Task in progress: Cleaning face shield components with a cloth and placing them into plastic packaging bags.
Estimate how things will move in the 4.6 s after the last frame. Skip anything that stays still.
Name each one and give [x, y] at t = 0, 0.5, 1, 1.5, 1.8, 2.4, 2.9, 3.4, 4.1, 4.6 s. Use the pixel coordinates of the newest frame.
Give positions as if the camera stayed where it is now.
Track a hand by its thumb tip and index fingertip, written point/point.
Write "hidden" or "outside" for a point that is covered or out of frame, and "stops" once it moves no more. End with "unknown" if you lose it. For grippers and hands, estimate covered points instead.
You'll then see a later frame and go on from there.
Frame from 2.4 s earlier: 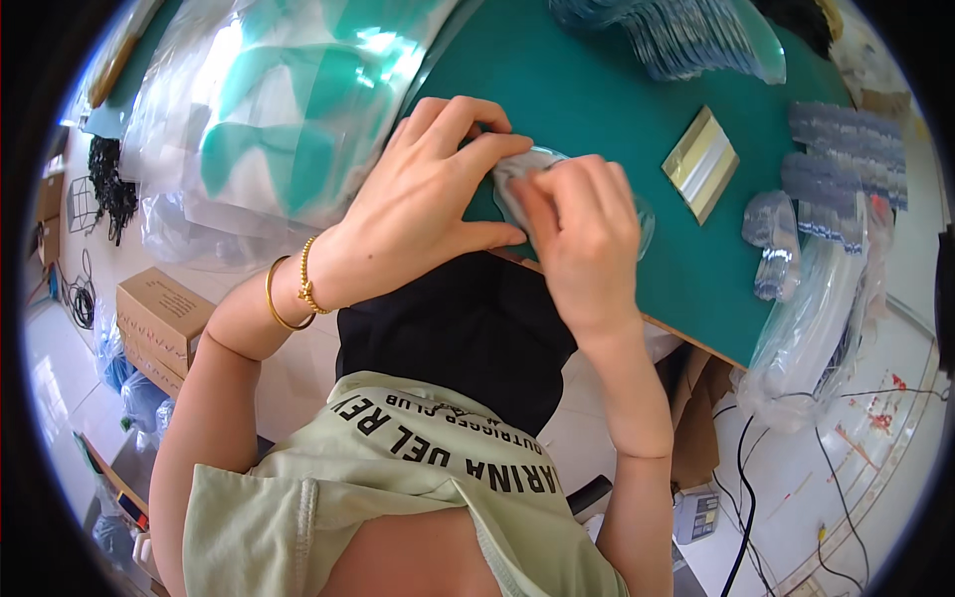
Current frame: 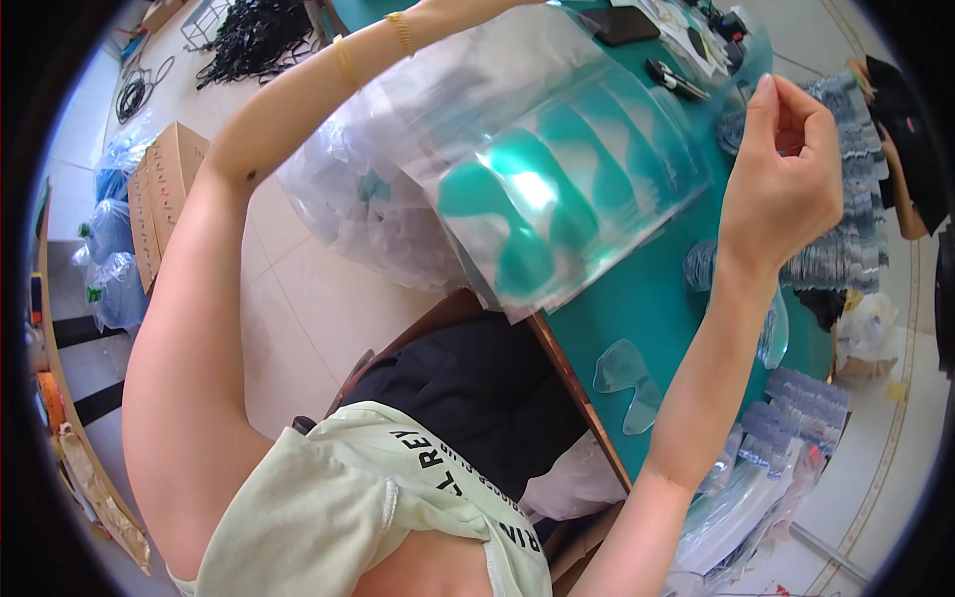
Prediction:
striped squeegee card: [703, 386] [703, 386] [703, 386] [703, 386] [703, 386] [703, 386] [703, 386] [669, 404] [671, 422] [649, 372]
goggle-shaped protective film: [739, 82] [681, 368] [637, 409] [631, 381] [631, 380] [617, 380] [637, 381] [634, 374] stops
clear plastic backing sheet: [507, 90] [575, 188] hidden hidden hidden hidden hidden hidden hidden hidden
left hand: outside [647, 349]/[631, 331] [610, 378]/[615, 367] [602, 352]/[630, 318] [601, 350]/[629, 314] unknown
right hand: [774, 80]/[768, 91] [695, 428]/[724, 405] [658, 451]/[646, 454] [655, 422]/[640, 429] [653, 420]/[638, 430] [653, 419]/[639, 429] [700, 408]/[697, 424] [674, 403]/[692, 398] [678, 419]/[689, 414] [659, 377]/[678, 373]

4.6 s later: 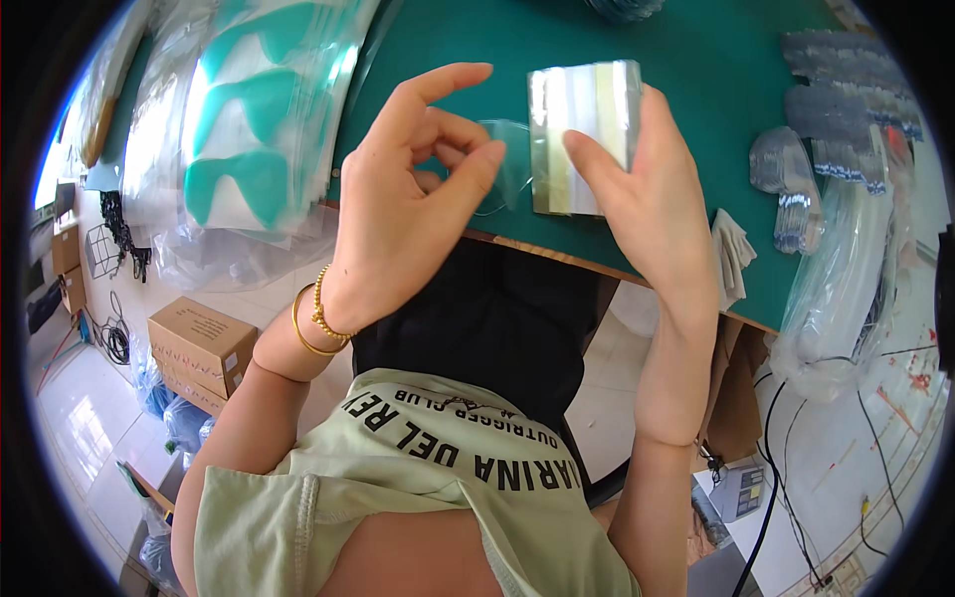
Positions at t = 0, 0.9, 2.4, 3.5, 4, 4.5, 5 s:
white cleaning cloth: [731, 257] [731, 257] [731, 257] [528, 139] [629, 173] [654, 198] [731, 246]
striped squeegee card: [585, 137] [598, 139] [721, 83] stops
clear goggle lens: [515, 164] [515, 164] outside hidden hidden hidden hidden
clear goggle lens: hidden hidden [801, 176] [512, 161] [558, 156] stops
goggle-shaped protective film: [512, 161] [503, 162] outside hidden hidden hidden hidden
left hand: [491, 156]/[482, 74] [466, 167]/[453, 98] outside [490, 198]/[490, 112] [489, 200]/[493, 113] [479, 215]/[484, 130] [197, 204]/[199, 194]
right hand: [591, 136]/[627, 111] [580, 132]/[609, 108] [812, 209]/[824, 181] [546, 153]/[551, 146] [627, 177]/[640, 186] [663, 193]/[674, 201] [566, 122]/[563, 95]

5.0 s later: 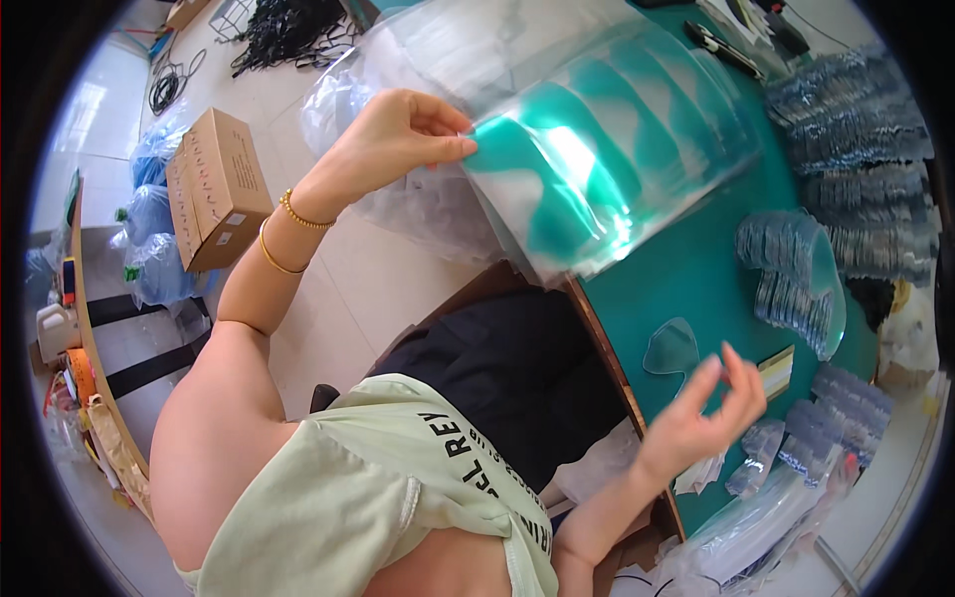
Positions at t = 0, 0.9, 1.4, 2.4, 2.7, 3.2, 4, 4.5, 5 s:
striped squeegee card: [774, 373] [774, 373] [774, 373] [774, 373] [774, 373] [774, 373] [774, 373] [761, 390] [707, 418]
goggle-shaped protective film: [540, 176] [572, 196] [653, 297] [676, 369] [677, 369] [678, 369] [686, 371] stops
clear plastic backing sheet: [575, 157] [604, 151] [590, 175] stops
left hand: [470, 141]/[463, 128] [494, 165]/[496, 164] [615, 383]/[629, 324] [655, 329]/[678, 309] [657, 327]/[681, 305] [660, 328]/[685, 300] [658, 329]/[686, 304] [666, 328]/[692, 304] [666, 327]/[692, 303]
right hand: [717, 364]/[726, 351] [702, 244]/[694, 241] [575, 373]/[594, 381] [692, 417]/[679, 428] [694, 416]/[678, 428] [692, 417]/[677, 429] [762, 408]/[753, 430] [769, 381]/[786, 379] [710, 423]/[714, 431]

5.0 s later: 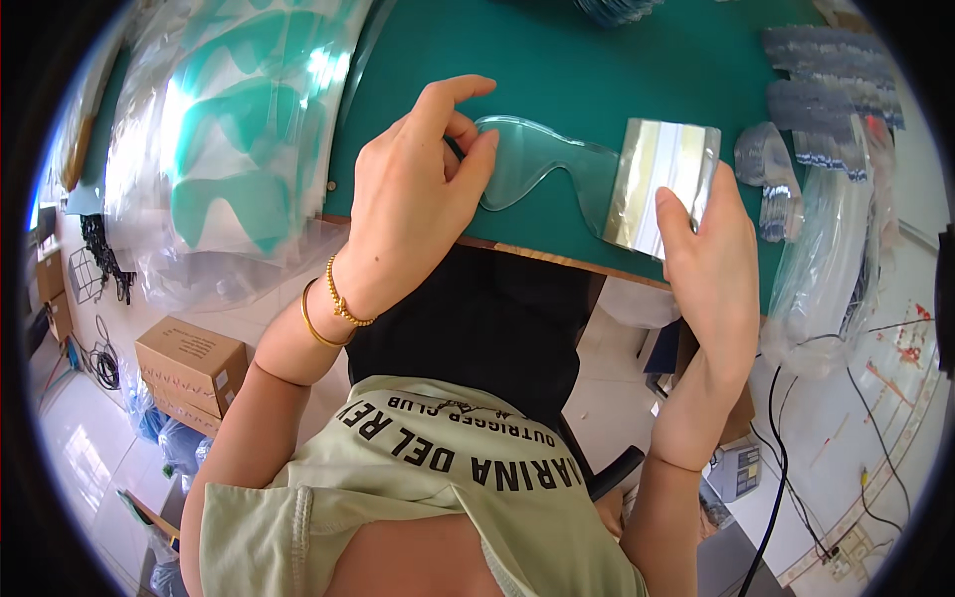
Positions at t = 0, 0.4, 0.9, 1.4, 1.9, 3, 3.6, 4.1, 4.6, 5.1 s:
striped squeegee card: [661, 188] [677, 211] [669, 197] [635, 173] [579, 141] [541, 129] [692, 150] [685, 143] [697, 98] [679, 88]
goggle-shaped protective film: [555, 160] [559, 161] [554, 161] [547, 159] [497, 163] [477, 159] [558, 167] [559, 166] [566, 162] [566, 162]
left hand: [486, 144]/[483, 93] [486, 144]/[482, 94] [484, 145]/[481, 93] [510, 147]/[493, 62] [460, 158]/[458, 87] [443, 193]/[456, 133] [494, 218]/[497, 118] [494, 217]/[493, 119] [327, 62]/[332, 20] outside
right hand: [664, 194]/[684, 196] [684, 213]/[686, 196] [671, 199]/[672, 178] [636, 170]/[638, 165] [579, 138]/[593, 132] [542, 125]/[569, 137] [713, 153]/[698, 138] [710, 147]/[699, 130] [718, 115]/[702, 105] [728, 210]/[728, 177]

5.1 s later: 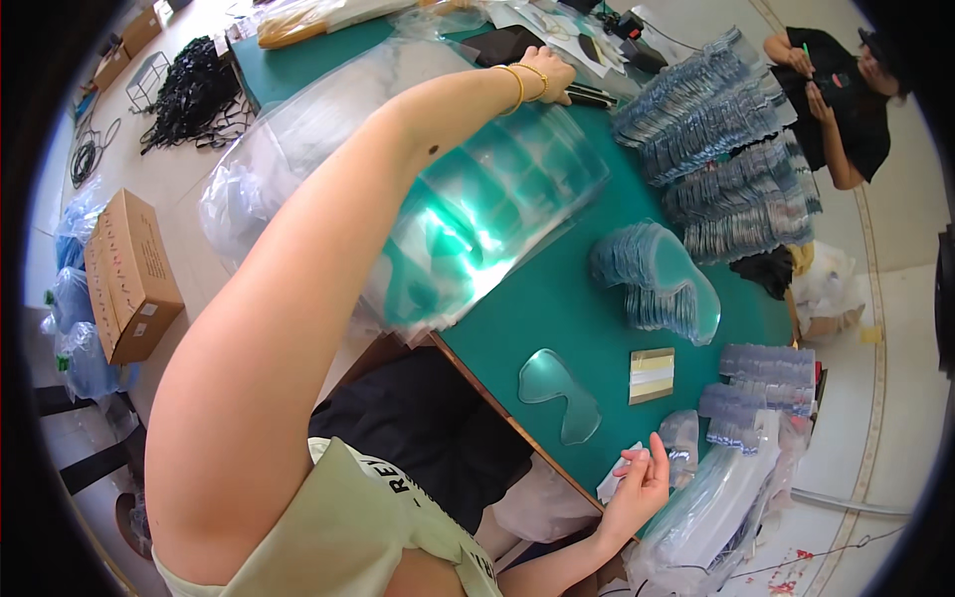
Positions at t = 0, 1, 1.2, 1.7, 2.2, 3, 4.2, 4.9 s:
goggle-shaped protective film: [563, 390] [563, 390] [563, 390] [563, 390] [563, 390] [555, 376] [549, 364] [543, 367]
black and white utility knife: [585, 94] [528, 459] [525, 461] [519, 458] [512, 453] [560, 453] hidden hidden
left hand: [566, 103]/[558, 80] [525, 374]/[536, 370] [530, 375]/[537, 371] [524, 379]/[531, 374] [522, 376]/[532, 369] [525, 386]/[530, 376] [532, 379]/[533, 371] [547, 343]/[528, 353]
right hand: [646, 449]/[654, 432] [517, 451]/[547, 425] [509, 450]/[538, 424] [503, 445]/[530, 420] [491, 442]/[524, 415] [549, 446]/[580, 409] [546, 395]/[558, 380] [545, 390]/[555, 396]

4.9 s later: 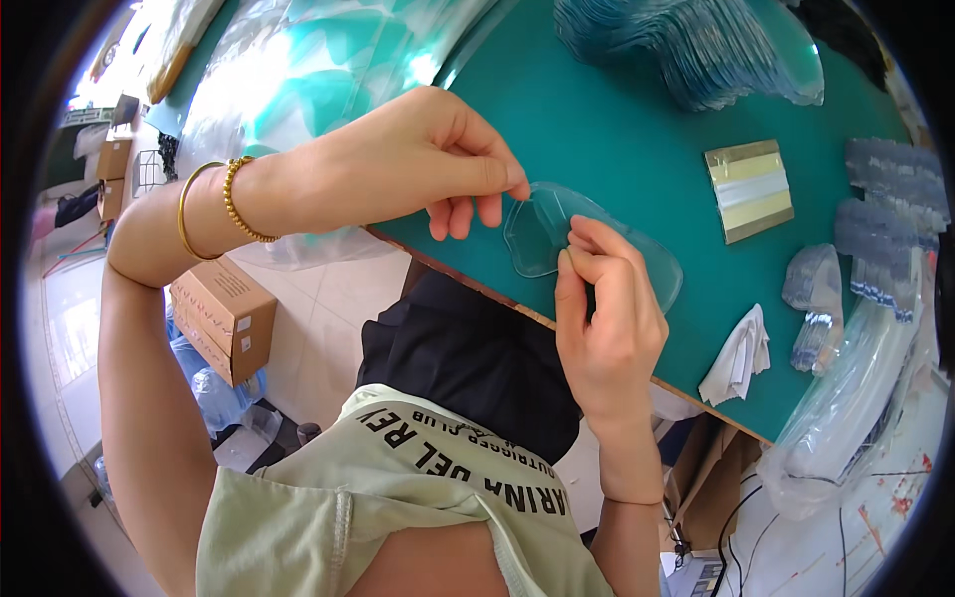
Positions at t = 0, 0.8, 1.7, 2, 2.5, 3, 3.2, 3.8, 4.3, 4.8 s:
striped squeegee card: [749, 190] [749, 190] [749, 190] [749, 190] [749, 190] [762, 178] [668, 240] [600, 224] [583, 214] [791, 193]
goggle-shaped protective film: [575, 216] [597, 226] [594, 224] [596, 223] [606, 246] [601, 242] [570, 224] [538, 201] [567, 223] [600, 250]
left hand: [514, 182]/[507, 207] [530, 199]/[560, 185] [465, 157]/[509, 139] [479, 242]/[525, 221] [480, 246]/[530, 212] [492, 234]/[524, 219] [493, 245]/[534, 216] [494, 239]/[531, 223] [468, 248]/[513, 224] [521, 230]/[500, 204]
right hand: [567, 254]/[582, 261] [561, 262]/[574, 272] [561, 265]/[572, 272] [559, 266]/[569, 270] [742, 214]/[749, 247] [746, 163]/[770, 171] [676, 227]/[678, 224] [603, 222]/[639, 237] [581, 216]/[621, 225] [805, 190]/[785, 192]

